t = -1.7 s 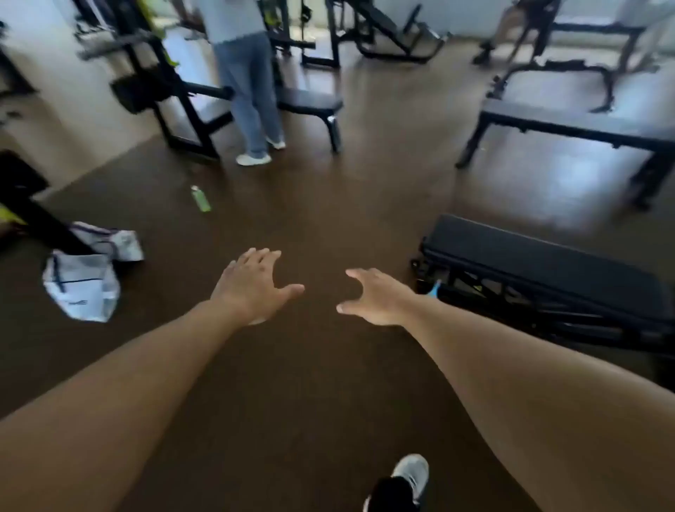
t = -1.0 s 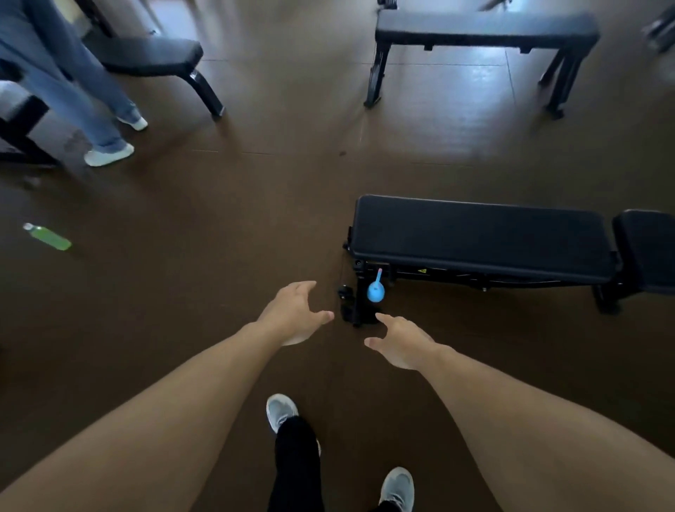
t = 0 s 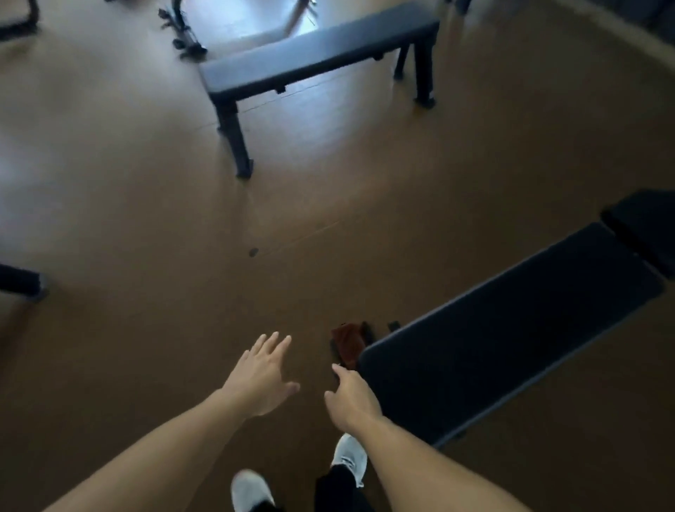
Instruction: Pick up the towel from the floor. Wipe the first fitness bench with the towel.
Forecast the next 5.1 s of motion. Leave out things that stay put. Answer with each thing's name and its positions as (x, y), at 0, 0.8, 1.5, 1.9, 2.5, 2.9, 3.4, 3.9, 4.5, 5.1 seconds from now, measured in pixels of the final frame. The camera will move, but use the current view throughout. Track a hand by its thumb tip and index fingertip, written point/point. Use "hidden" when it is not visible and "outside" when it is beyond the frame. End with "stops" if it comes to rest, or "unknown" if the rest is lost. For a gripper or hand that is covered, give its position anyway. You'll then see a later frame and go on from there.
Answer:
brown towel: (348, 342) (348, 342) (338, 336) (329, 325) (367, 345) (404, 375) (437, 370) (478, 334) (426, 345) (442, 344)
left hand: (301, 380)/(288, 329) (310, 323)/(329, 305) (329, 323)/(332, 324) (330, 318)/(323, 328) (345, 326)/(342, 318) (397, 337)/(419, 321) (430, 381)/(432, 346) (477, 354)/(472, 319) (440, 376)/(415, 345) (456, 373)/(439, 340)
right hand: (328, 389)/(335, 362) (332, 350)/(346, 341) (339, 348)/(345, 345) (325, 339)/(347, 322) (382, 353)/(384, 349) (445, 399)/(478, 405) (435, 379)/(462, 369) (480, 344)/(489, 316) (429, 350)/(422, 327) (444, 340)/(440, 322)

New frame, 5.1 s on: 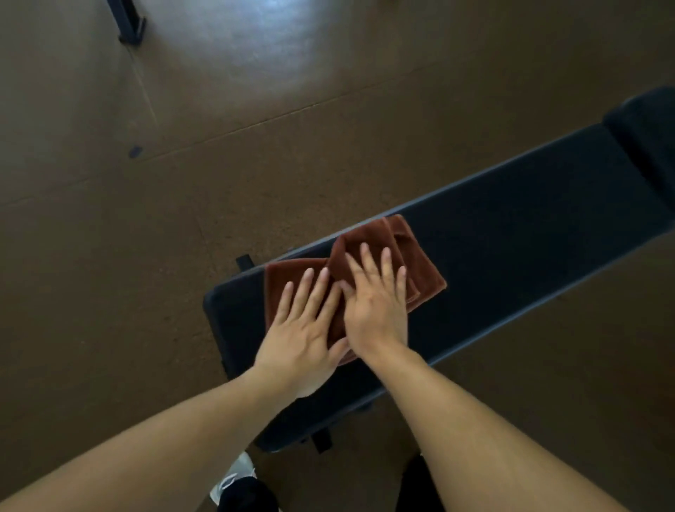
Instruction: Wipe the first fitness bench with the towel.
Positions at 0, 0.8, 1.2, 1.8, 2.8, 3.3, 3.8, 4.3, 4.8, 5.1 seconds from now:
brown towel: (343, 283) (310, 311) (266, 355) (541, 243) (298, 380) (432, 271) (644, 196) (581, 221) (433, 312) (452, 289)
left hand: (355, 329)/(338, 277) (320, 393)/(321, 373) (265, 397)/(273, 396) (504, 269)/(488, 243) (264, 428)/(228, 400) (425, 270)/(401, 231) (642, 203)/(642, 156) (586, 260)/(567, 215) (452, 360)/(405, 331) (504, 327)/(415, 287)
right hand: (347, 277)/(348, 249) (279, 335)/(262, 301) (251, 377)/(220, 339) (532, 231)/(522, 199) (276, 415)/(236, 389) (415, 273)/(389, 238) (631, 200)/(624, 164) (561, 250)/(544, 218) (427, 363)/(394, 329) (442, 316)/(411, 287)

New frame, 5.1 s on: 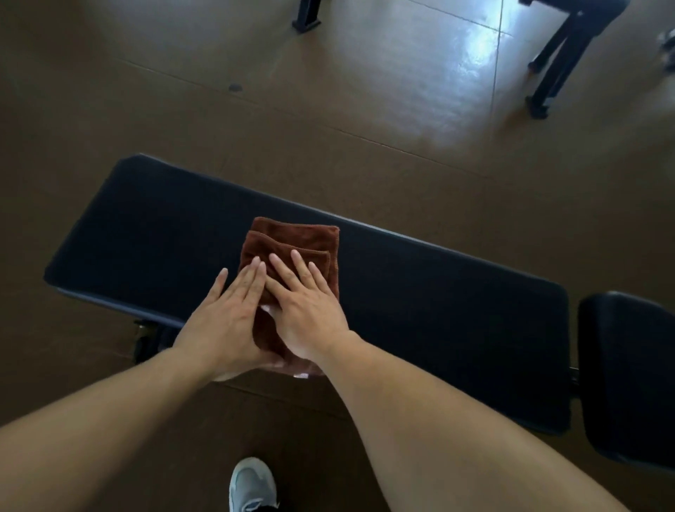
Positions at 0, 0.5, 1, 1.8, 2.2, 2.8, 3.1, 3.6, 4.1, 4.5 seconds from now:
brown towel: (289, 290) (476, 319) (572, 378) (242, 267) (138, 244) (176, 226) (303, 258) (459, 314) (177, 265) (138, 239)
left hand: (295, 351)/(259, 260) (495, 349)/(470, 256) (585, 440)/(583, 337) (210, 355)/(197, 266) (109, 300)/(78, 227) (150, 217)/(144, 169) (299, 249)/(286, 195) (362, 275)/(360, 224) (132, 193)/(125, 161) (59, 187)/(66, 162)
right hand: (263, 304)/(261, 262) (465, 297)/(468, 259) (576, 375)/(571, 339) (197, 329)/(201, 271) (91, 286)/(94, 234) (145, 212)/(156, 172) (283, 234)/(293, 198) (438, 287)/(460, 263) (120, 314)/(120, 272) (94, 237)/(104, 205)

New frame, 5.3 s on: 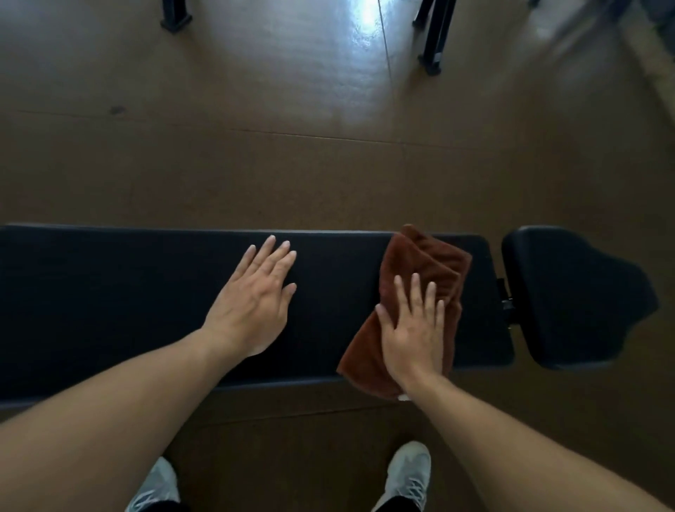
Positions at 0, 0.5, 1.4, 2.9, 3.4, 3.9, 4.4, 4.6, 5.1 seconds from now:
brown towel: (409, 311) (112, 339) (277, 294) (85, 351) (65, 341) (383, 322) (478, 327) (521, 328) (567, 315)
left hand: (292, 277)/(291, 241) (39, 290)/(41, 255) (192, 282)/(194, 242) outside outside (372, 314)/(367, 290) (458, 289)/(460, 279) (501, 285)/(505, 277) (536, 275)/(541, 267)
right hand: (382, 303)/(401, 275) (57, 409)/(45, 358) (234, 271)/(259, 227) (56, 417)/(24, 379) (66, 407)/(40, 362) (404, 381)/(403, 329) (515, 376)/(511, 365) (544, 359)/(552, 342) (586, 338)/(588, 333)

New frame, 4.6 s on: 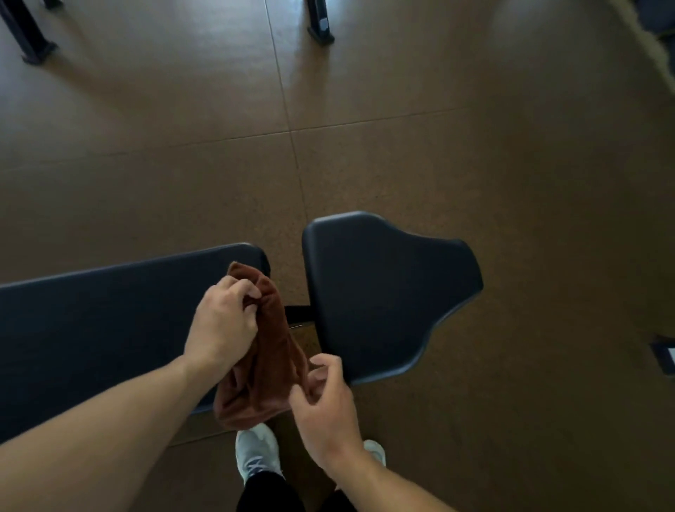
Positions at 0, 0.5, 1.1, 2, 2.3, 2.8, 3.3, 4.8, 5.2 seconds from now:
brown towel: (266, 354) (311, 331) (391, 306) (360, 236) (360, 283) (371, 339) (407, 287) (370, 327) (399, 290)
left hand: (251, 304)/(260, 293) (281, 287)/(291, 276) (401, 335)/(391, 291) (371, 242)/(351, 208) (357, 312)/(330, 271) (372, 390)/(349, 344) (426, 298)/(409, 258) (360, 370)/(346, 328) (414, 310)/(410, 268)
right hand: (290, 387)/(306, 364) (323, 359)/(335, 350) (403, 306)/(433, 277) (367, 218)/(367, 203) (350, 287)/(345, 254) (373, 355)/(370, 321) (432, 276)/(431, 248) (369, 339)/(373, 308) (427, 295)/(447, 270)

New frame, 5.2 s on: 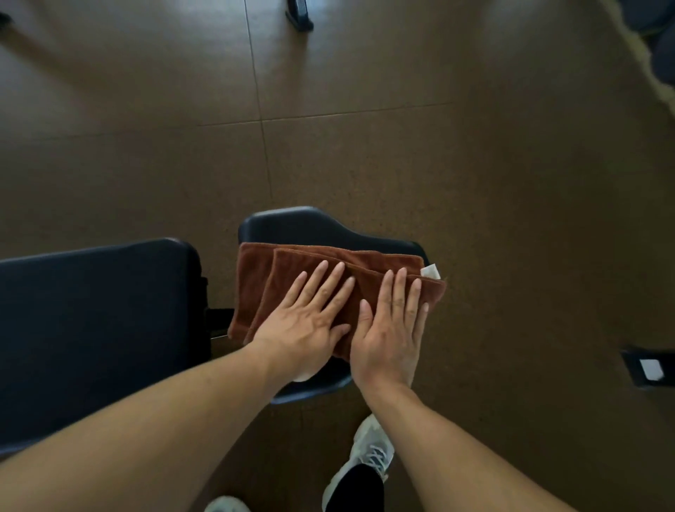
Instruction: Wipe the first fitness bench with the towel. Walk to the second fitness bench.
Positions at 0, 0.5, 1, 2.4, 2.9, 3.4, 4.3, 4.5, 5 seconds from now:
brown towel: (337, 296) (342, 237) (291, 229) (355, 259) (345, 233) (314, 273) (375, 283) (570, 84) outside
left hand: (351, 319)/(350, 271) (385, 237)/(375, 219) (296, 239)/(282, 199) (401, 287)/(397, 243) (381, 228)/(365, 221) (320, 313)/(307, 262) (334, 318)/(314, 269) (590, 189)/(471, 148) outside
right hand: (368, 302)/(394, 275) (391, 218)/(386, 237) (297, 206)/(298, 193) (409, 260)/(416, 235) (376, 213)/(365, 225) (323, 290)/(324, 248) (440, 281)/(390, 250) (650, 75)/outside outside

